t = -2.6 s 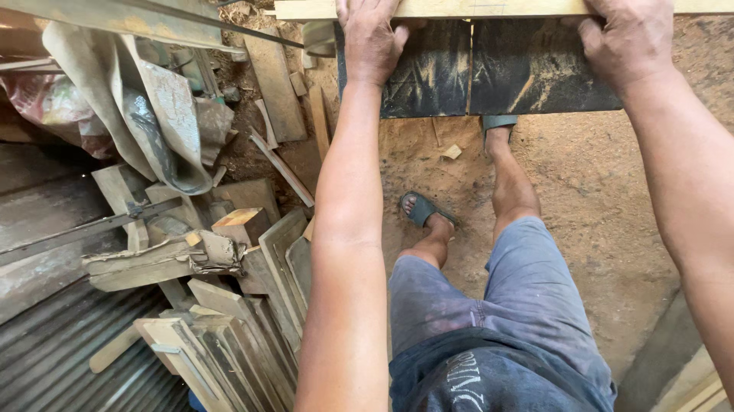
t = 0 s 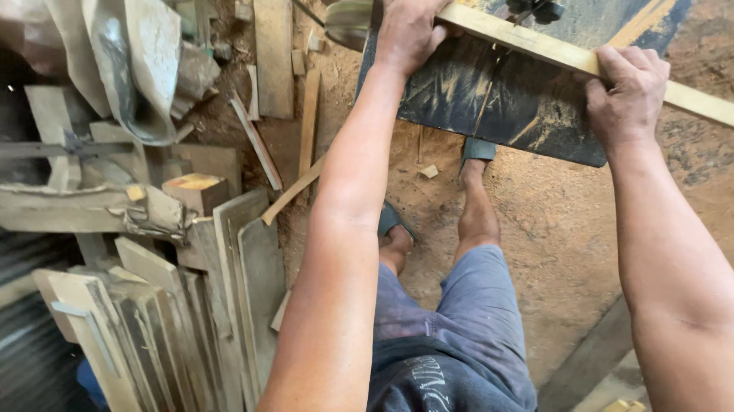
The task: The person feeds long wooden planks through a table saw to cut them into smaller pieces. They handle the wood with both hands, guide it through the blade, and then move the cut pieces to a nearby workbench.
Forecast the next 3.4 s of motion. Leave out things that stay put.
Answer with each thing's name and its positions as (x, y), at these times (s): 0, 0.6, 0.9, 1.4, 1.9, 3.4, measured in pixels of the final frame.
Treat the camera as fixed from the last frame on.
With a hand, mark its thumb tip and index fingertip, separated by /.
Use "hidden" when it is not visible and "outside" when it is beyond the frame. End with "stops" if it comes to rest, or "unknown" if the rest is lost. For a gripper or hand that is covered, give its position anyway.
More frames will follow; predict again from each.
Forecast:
long pale wooden strip: (556, 50) (576, 46) (574, 47) (567, 50) (560, 44) (549, 46)
left hand: (445, 27)/outside (450, 23)/outside (451, 26)/outside (451, 21)/outside (444, 16)/outside (427, 28)/(433, 4)
right hand: (598, 86)/(597, 70) (602, 68)/(610, 54) (600, 72)/(608, 57) (598, 82)/(603, 65) (597, 81)/(602, 65) (569, 64)/(580, 55)

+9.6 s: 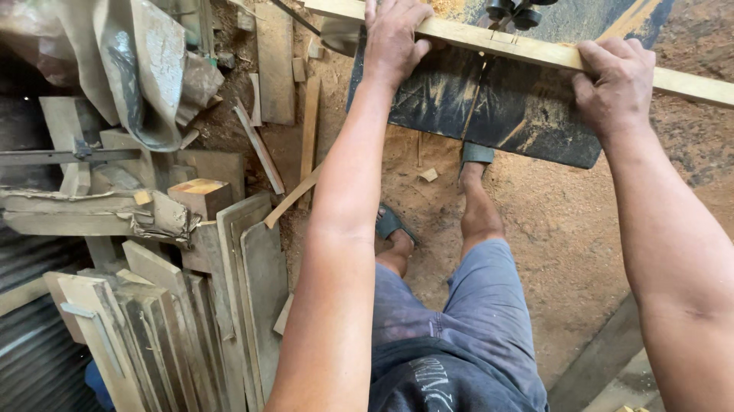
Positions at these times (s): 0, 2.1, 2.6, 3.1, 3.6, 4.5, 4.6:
long pale wooden strip: (539, 51) (541, 46) (535, 66) (533, 55) (532, 54) (539, 53) (536, 59)
right hand: (584, 76)/(584, 61) (573, 77)/(576, 66) (559, 86)/(564, 68) (553, 78)/(563, 64) (555, 78)/(563, 61) (564, 84)/(566, 66) (566, 81)/(568, 64)

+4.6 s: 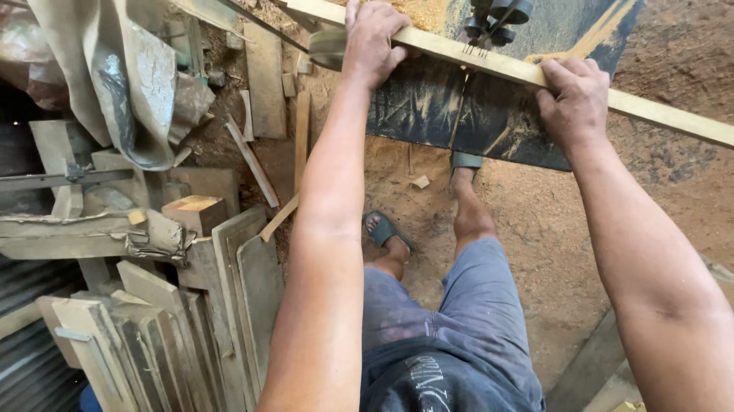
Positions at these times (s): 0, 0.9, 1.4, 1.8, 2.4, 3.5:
long pale wooden strip: (514, 69) (514, 58) (513, 77) (491, 52) (485, 51) (479, 42)
left hand: (406, 46)/(408, 26) (407, 43)/(409, 17) (396, 153)/(389, 134) (404, 149)/(395, 128) (401, 141)/(391, 119) (392, 130)/(385, 108)
right hand: (543, 88)/(544, 72) (544, 83)/(549, 70) (557, 59)/(556, 51) (523, 6)/(536, 4) outside/(528, 4) outside

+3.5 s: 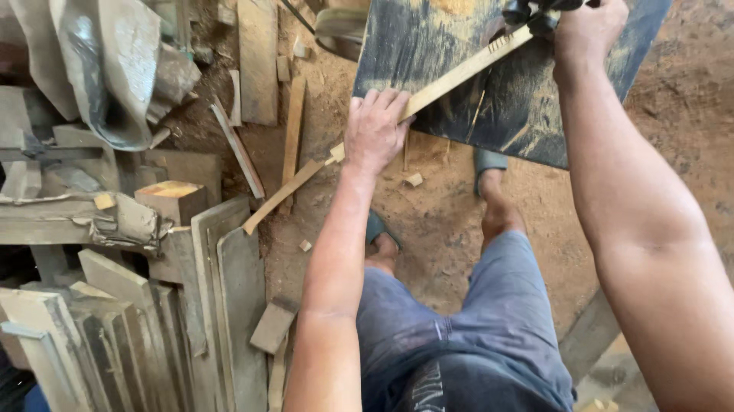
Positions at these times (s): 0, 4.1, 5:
long pale wooden strip: (513, 40) (505, 53) (492, 301)
left hand: (413, 125)/(409, 100) (460, 147)/(446, 126) (254, 293)/(256, 289)
right hand: outside/(572, 1) outside (546, 288)/(549, 269)

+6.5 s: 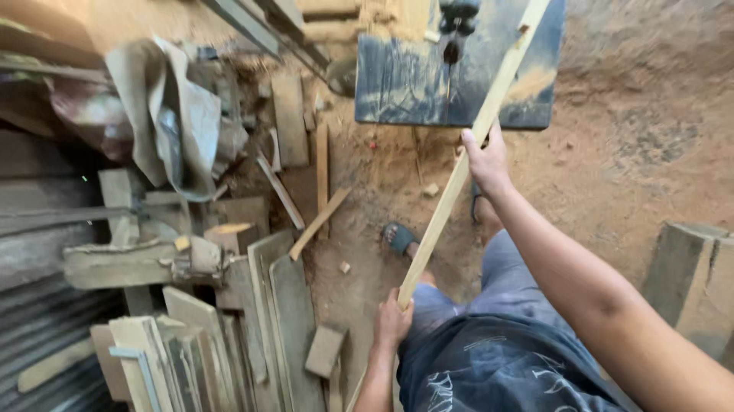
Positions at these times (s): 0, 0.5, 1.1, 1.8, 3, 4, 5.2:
long pale wooden strip: (468, 158) (439, 165) (435, 167) (435, 163) (426, 165) stops
left hand: (409, 298)/(400, 290) (417, 299)/(408, 296) (422, 297)/(414, 294) (423, 296)/(415, 292) (406, 293)/(399, 287) stops
right hand: (464, 134)/(479, 116) (434, 139)/(445, 114) (429, 135)/(440, 108) (440, 124)/(438, 112) (435, 115)/(435, 100) (435, 114)/(435, 100) (436, 111)/(437, 92)

